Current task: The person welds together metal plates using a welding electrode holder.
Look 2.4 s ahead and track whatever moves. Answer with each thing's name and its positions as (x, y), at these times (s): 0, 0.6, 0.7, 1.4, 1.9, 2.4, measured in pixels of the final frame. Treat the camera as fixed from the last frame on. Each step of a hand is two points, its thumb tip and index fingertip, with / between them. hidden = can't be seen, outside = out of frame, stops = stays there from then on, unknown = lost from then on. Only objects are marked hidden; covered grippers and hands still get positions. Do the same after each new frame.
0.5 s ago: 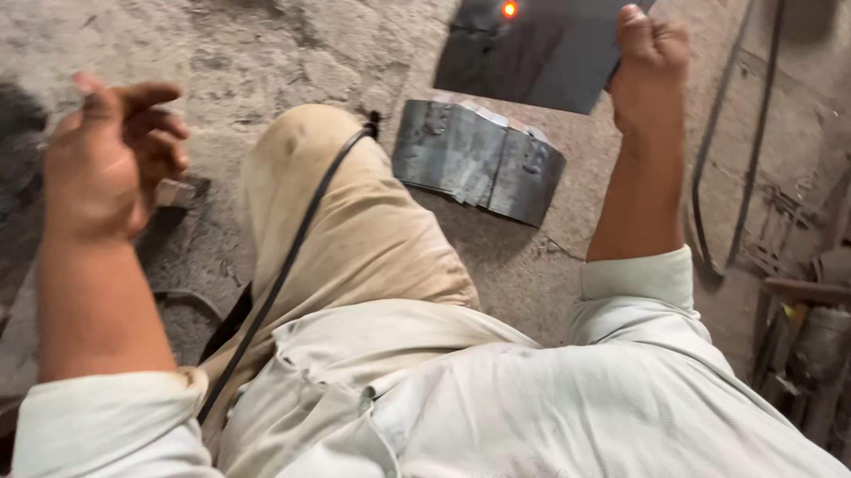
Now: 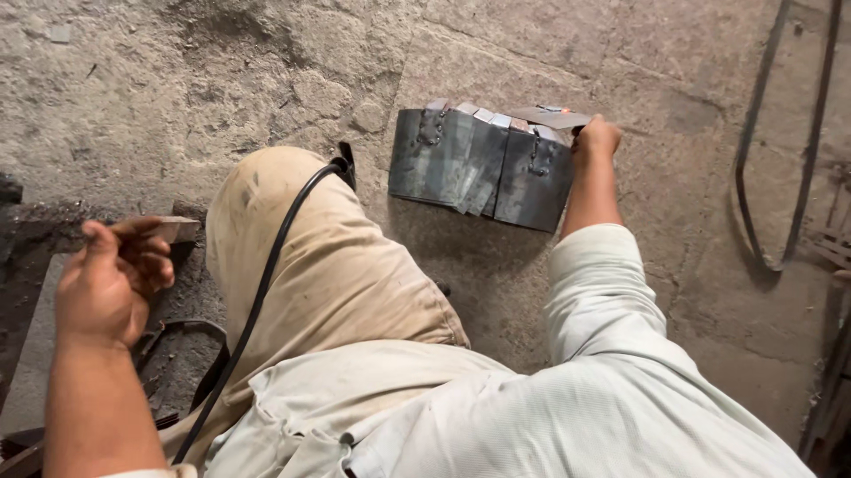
curved dark metal plate with welded tab: (548, 118) (516, 174) (516, 174) hidden hidden hidden
left hand: (84, 220)/(150, 227) (115, 228)/(164, 236) (112, 232)/(159, 238) outside outside (158, 407)/(167, 412)
right hand: (593, 112)/(582, 120) (462, 169)/(459, 177) (460, 140)/(456, 149) (40, 281)/(38, 281) (110, 390)/(104, 391) (106, 401)/(99, 399)

